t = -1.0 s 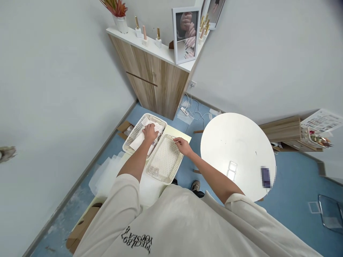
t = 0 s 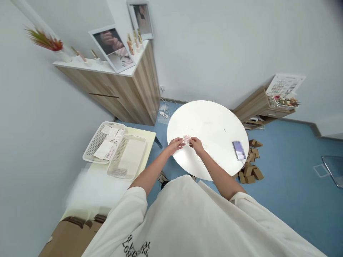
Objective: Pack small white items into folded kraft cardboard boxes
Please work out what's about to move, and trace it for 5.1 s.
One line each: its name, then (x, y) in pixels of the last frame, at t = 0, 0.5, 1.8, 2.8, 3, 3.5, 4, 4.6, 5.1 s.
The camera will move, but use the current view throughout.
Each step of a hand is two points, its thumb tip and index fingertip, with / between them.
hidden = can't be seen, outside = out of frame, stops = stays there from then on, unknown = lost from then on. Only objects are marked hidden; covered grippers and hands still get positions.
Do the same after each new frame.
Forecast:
small white card with pink press-on nails: (186, 139) (207, 151) (204, 156) (203, 154) (203, 154) (191, 149) stops
small clear plastic case: (186, 144) (186, 144) (207, 151) (204, 153) (204, 153) (191, 149) stops
left hand: (184, 140)/(184, 140) (204, 150)/(204, 151) (204, 149)/(199, 144) (197, 165)/(201, 158) (196, 166)/(202, 158) (186, 163)/(190, 154) (192, 170)/(193, 160) (185, 199)/(186, 189) (135, 214)/(138, 204)
right hand: (189, 140)/(189, 140) (213, 151)/(211, 149) (212, 148)/(210, 147) (207, 165)/(205, 157) (207, 166)/(205, 157) (194, 162)/(193, 153) (203, 172)/(202, 165) (193, 192)/(191, 186) (154, 207)/(152, 201)

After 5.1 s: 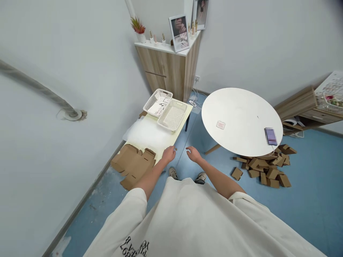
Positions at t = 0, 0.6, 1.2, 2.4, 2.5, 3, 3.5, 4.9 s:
small white card with pink press-on nails: (221, 125) (221, 125) (221, 125) (221, 125) (221, 125) (221, 125) (221, 125) (238, 128)
small clear plastic case: (221, 125) (221, 125) (221, 125) (221, 125) (221, 125) (221, 125) (221, 125) (238, 128)
white foam wrapping sheet: hidden (147, 134) (147, 135) (214, 131) (221, 129) (244, 122) (243, 122) (239, 122)
left hand: (175, 151)/(176, 147) (162, 146)/(161, 144) (159, 144)/(159, 144) (217, 137)/(217, 133) (223, 135)/(223, 132) (235, 137)/(236, 133) (235, 135)/(240, 130) (236, 131)/(239, 126)
right hand: (188, 151)/(186, 148) (178, 154)/(176, 151) (171, 145)/(168, 144) (229, 132)/(228, 128) (234, 132)/(234, 128) (243, 133)/(246, 130) (242, 136)/(244, 133) (244, 141)/(240, 138)

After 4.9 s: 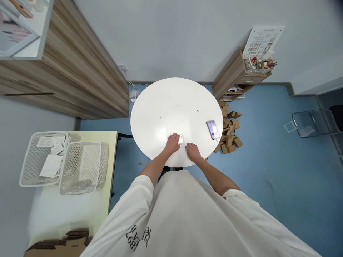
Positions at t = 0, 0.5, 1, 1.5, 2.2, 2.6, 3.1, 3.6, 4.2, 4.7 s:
left hand: (179, 145)/(180, 138) (179, 143)/(180, 136) (175, 150)/(176, 146) (173, 144)/(177, 140) (177, 143)/(180, 138) (179, 146)/(179, 143) (176, 138)/(178, 136) (176, 136)/(177, 133) (175, 150)/(179, 143) (173, 150)/(178, 142)
right hand: (189, 152)/(185, 149) (188, 151)/(186, 149) (185, 148)/(185, 146) (186, 140)/(186, 142) (188, 142)/(184, 139) (185, 145)/(181, 143) (182, 137)/(180, 134) (189, 138)/(192, 133) (185, 138)/(189, 137) (180, 140)/(180, 139)

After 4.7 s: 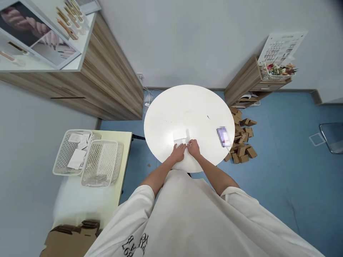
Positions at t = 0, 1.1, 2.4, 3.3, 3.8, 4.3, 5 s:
white foam wrapping sheet: (182, 138) (179, 141) (184, 140) (182, 141) (180, 142) (163, 140) (163, 140)
left hand: (181, 154)/(187, 147) (177, 147)/(172, 146) (182, 150)/(186, 143) (182, 154)/(182, 143) (179, 153)/(178, 143) (162, 152)/(161, 142) (162, 165)/(159, 155)
right hand: (189, 145)/(189, 144) (185, 147)/(185, 141) (189, 153)/(185, 145) (186, 143)/(186, 139) (184, 149)/(183, 142) (166, 149)/(165, 141) (174, 159)/(172, 152)

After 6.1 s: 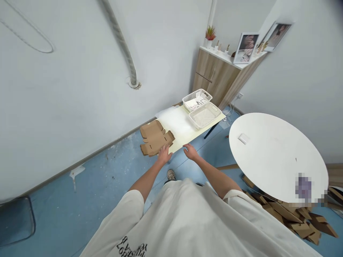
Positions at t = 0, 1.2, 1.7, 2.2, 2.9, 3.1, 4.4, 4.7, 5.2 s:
kraft cardboard folding box: (155, 137) (152, 135) (157, 131) (224, 127) (274, 157) (272, 153) stops
left hand: (171, 153)/(170, 146) (151, 148)/(155, 144) (157, 143)/(162, 133) (220, 147)/(225, 138) (262, 164)/(267, 163) (258, 159)/(262, 160) (258, 156)/(267, 155) (258, 156)/(264, 156) (255, 151)/(263, 147)
right hand: (185, 150)/(183, 146) (164, 140)/(160, 135) (169, 133)/(165, 128) (232, 142)/(229, 134) (273, 172)/(271, 166) (270, 168)/(267, 163) (286, 156)/(279, 157) (277, 158)/(277, 155) (267, 161)/(273, 154)

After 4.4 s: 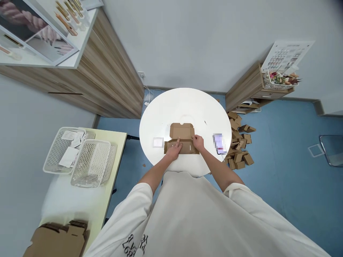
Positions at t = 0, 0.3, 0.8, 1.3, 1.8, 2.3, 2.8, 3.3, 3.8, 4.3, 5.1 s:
left hand: (177, 154)/(183, 145) (177, 154)/(182, 147) (170, 154)/(174, 144) (173, 152)/(175, 144) (172, 154)/(175, 149) (175, 154)/(177, 147) (175, 154)/(179, 146) (175, 155)/(179, 146) (175, 154)/(179, 146) (175, 155)/(178, 147) (159, 144)/(156, 143)
right hand: (194, 137)/(191, 139) (189, 145)/(189, 139) (185, 154)/(186, 141) (185, 154)/(186, 140) (185, 154)/(186, 140) (185, 154)/(186, 140) (197, 155)/(197, 145) (192, 151)/(193, 142) (186, 157)/(189, 152) (189, 156)/(186, 144) (189, 155)/(186, 142)

